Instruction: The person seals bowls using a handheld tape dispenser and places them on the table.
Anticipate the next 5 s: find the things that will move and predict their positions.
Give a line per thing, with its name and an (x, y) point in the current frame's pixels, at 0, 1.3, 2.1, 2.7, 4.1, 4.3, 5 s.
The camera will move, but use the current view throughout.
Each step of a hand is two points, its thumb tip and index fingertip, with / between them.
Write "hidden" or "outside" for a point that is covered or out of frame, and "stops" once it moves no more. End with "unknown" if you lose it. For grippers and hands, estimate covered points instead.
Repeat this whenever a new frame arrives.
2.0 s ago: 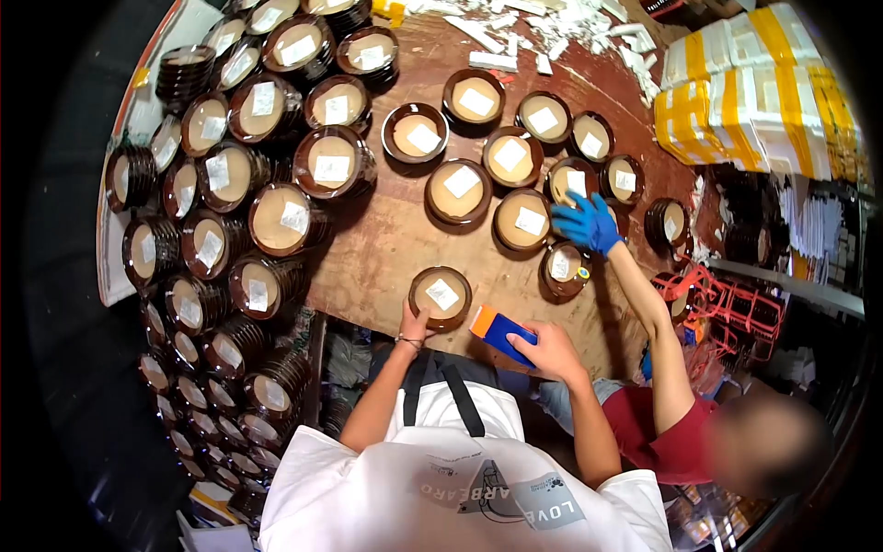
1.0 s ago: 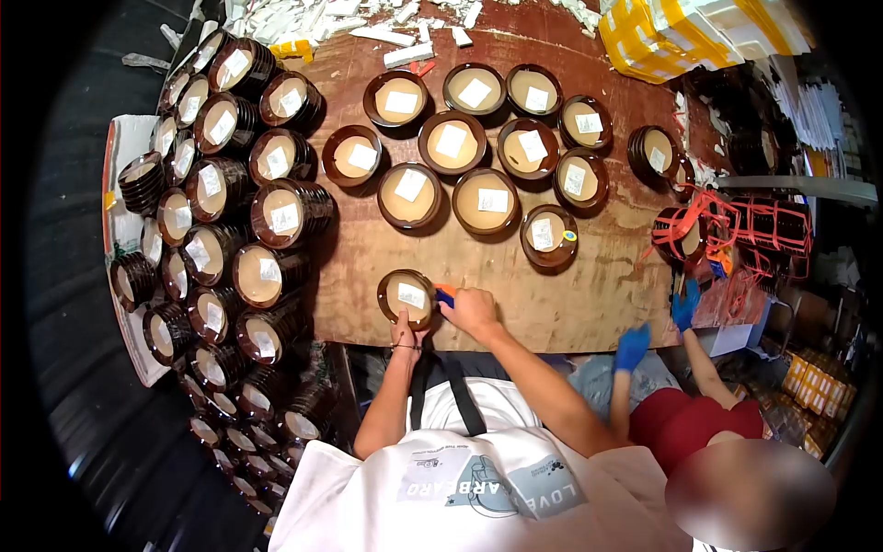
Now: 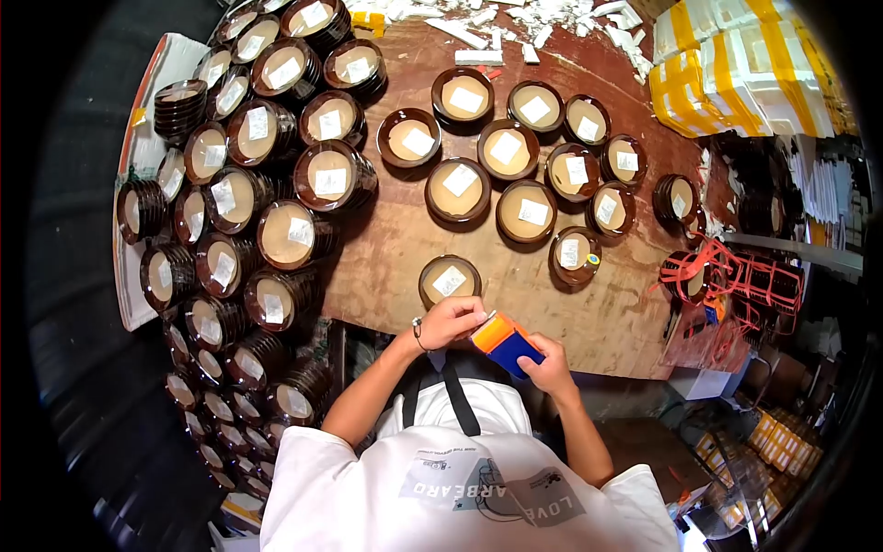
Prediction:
blue and orange tape dispenser: (508, 345) (552, 324) (552, 325) (471, 299) (450, 275) (446, 262) (420, 290)
stack of brown bowls with white label: (450, 283) (450, 283) (450, 286) (421, 272) (408, 256) (406, 246) (412, 279)
left hand: (481, 310)/(478, 324) (419, 268)/(413, 270) (430, 285)/(428, 275) (411, 286)/(425, 285) (396, 266)/(378, 267) (406, 252)/(397, 218) (390, 276)/(390, 272)
right hand: (513, 354)/(519, 339) (561, 322)/(578, 319) (559, 323)/(566, 322) (482, 277)/(471, 290) (459, 253)/(452, 272) (455, 236)/(448, 256) (423, 283)/(444, 303)

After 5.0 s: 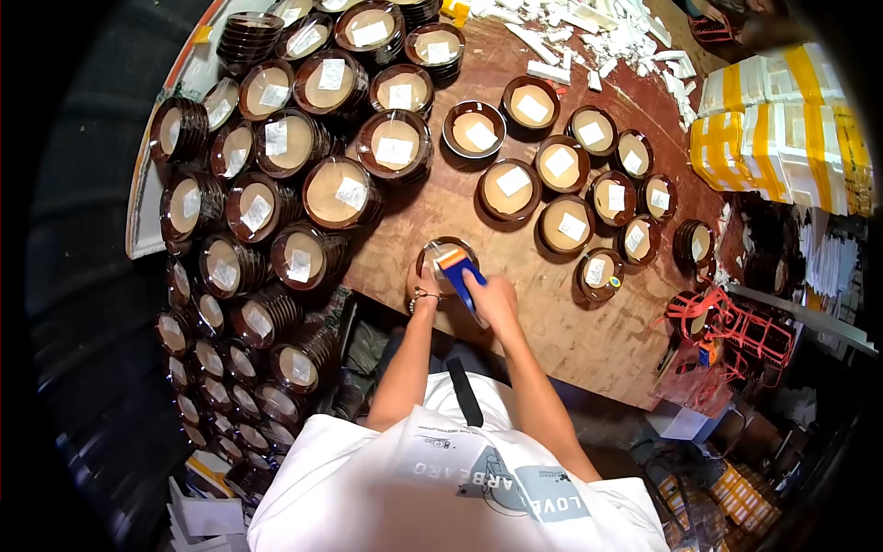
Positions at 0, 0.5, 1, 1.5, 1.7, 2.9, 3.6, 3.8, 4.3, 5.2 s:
blue and orange tape dispenser: (461, 276) (489, 319) (509, 284) (452, 259) (412, 281) (501, 321) (541, 349) (543, 340) (520, 243) (530, 302)
stack of brown bowls with white label: (447, 265) (437, 261) (429, 262) (409, 309) (310, 310) hidden hidden hidden hidden hidden
stack of brown bowls with white label: (508, 192) (508, 192) (508, 192) (508, 192) (508, 192) (508, 192) (482, 229) (472, 270) (469, 280) (477, 280)
left hand: (425, 258)/(424, 254) (418, 255)/(422, 262) (422, 269)/(436, 265) (385, 324)/(393, 311) (303, 327)/(310, 316) (174, 309)/(174, 303) (473, 241)/(469, 231) (465, 276)/(459, 262) (463, 284)/(451, 268) (482, 281)/(488, 270)
right hand: (467, 269)/(480, 294) (496, 319)/(508, 323) (508, 284)/(523, 292) (448, 276)/(470, 259) (419, 291)/(433, 284) (509, 324)/(503, 330) (547, 352)/(534, 357) (550, 343)/(539, 350) (509, 252)/(524, 252) (521, 311)/(537, 303)

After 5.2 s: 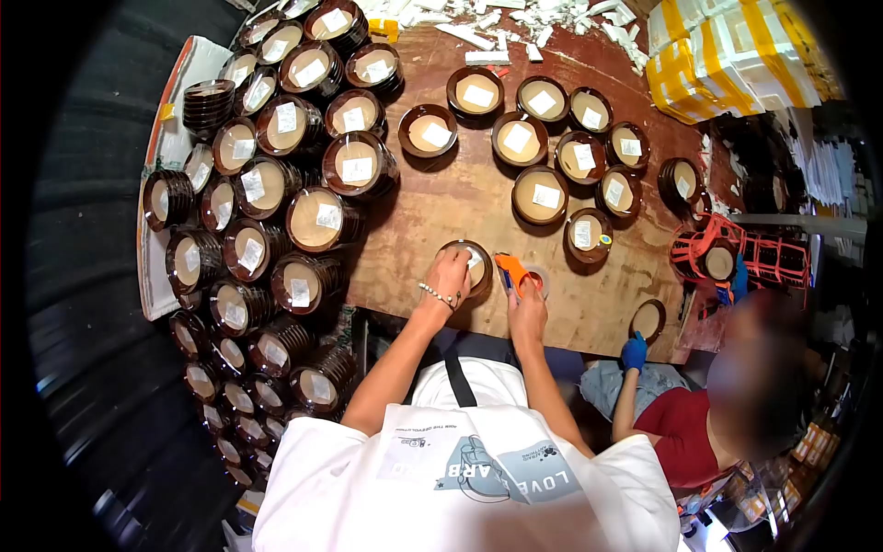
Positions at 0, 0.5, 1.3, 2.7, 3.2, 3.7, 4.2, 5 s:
blue and orange tape dispenser: (517, 277) (526, 290) (526, 290) (527, 353) (529, 310) (508, 299) (514, 297) (551, 291)
left hand: (463, 267)/(466, 255) (459, 261)/(464, 258) (480, 280)/(487, 279) (514, 315)/(497, 326) (389, 257)/(387, 263) (429, 257)/(424, 263) (427, 256)/(420, 255) (450, 271)/(448, 266)
right hand: (513, 289)/(527, 278) (462, 335)/(455, 323) (463, 372)/(460, 369) (534, 371)/(536, 343) (540, 320)/(553, 309) (520, 308)/(541, 299) (528, 309)/(548, 298) (557, 295)/(556, 284)

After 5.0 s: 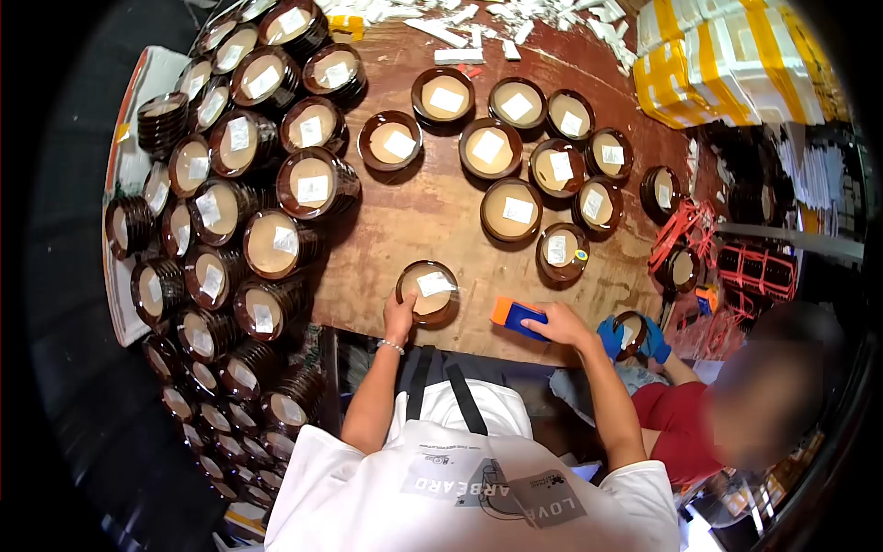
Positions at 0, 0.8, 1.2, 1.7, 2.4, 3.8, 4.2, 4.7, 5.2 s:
blue and orange tape dispenser: (520, 317) (473, 281) (478, 288) (487, 318) (448, 338) (470, 232) (477, 235) (484, 244) (491, 281)
stack of brown bowls with white label: (428, 291) (429, 292) (401, 258) (415, 261) (415, 261) (415, 261) (418, 261) (417, 259) (411, 267)
left hand: (415, 290)/(414, 284) (415, 288)/(410, 281) (413, 272)/(424, 268) (440, 279)/(456, 276) (380, 291)/(376, 295) (377, 266)/(380, 260) (405, 273)/(400, 260) (402, 264)/(408, 273) (395, 270)/(403, 279)
right hand: (527, 321)/(526, 307) (466, 291)/(482, 288) (475, 300)/(492, 293) (489, 337)/(500, 308) (475, 350)/(481, 320) (488, 240)/(511, 228) (492, 243)/(515, 232) (498, 255)/(520, 246) (494, 257)/(488, 275)

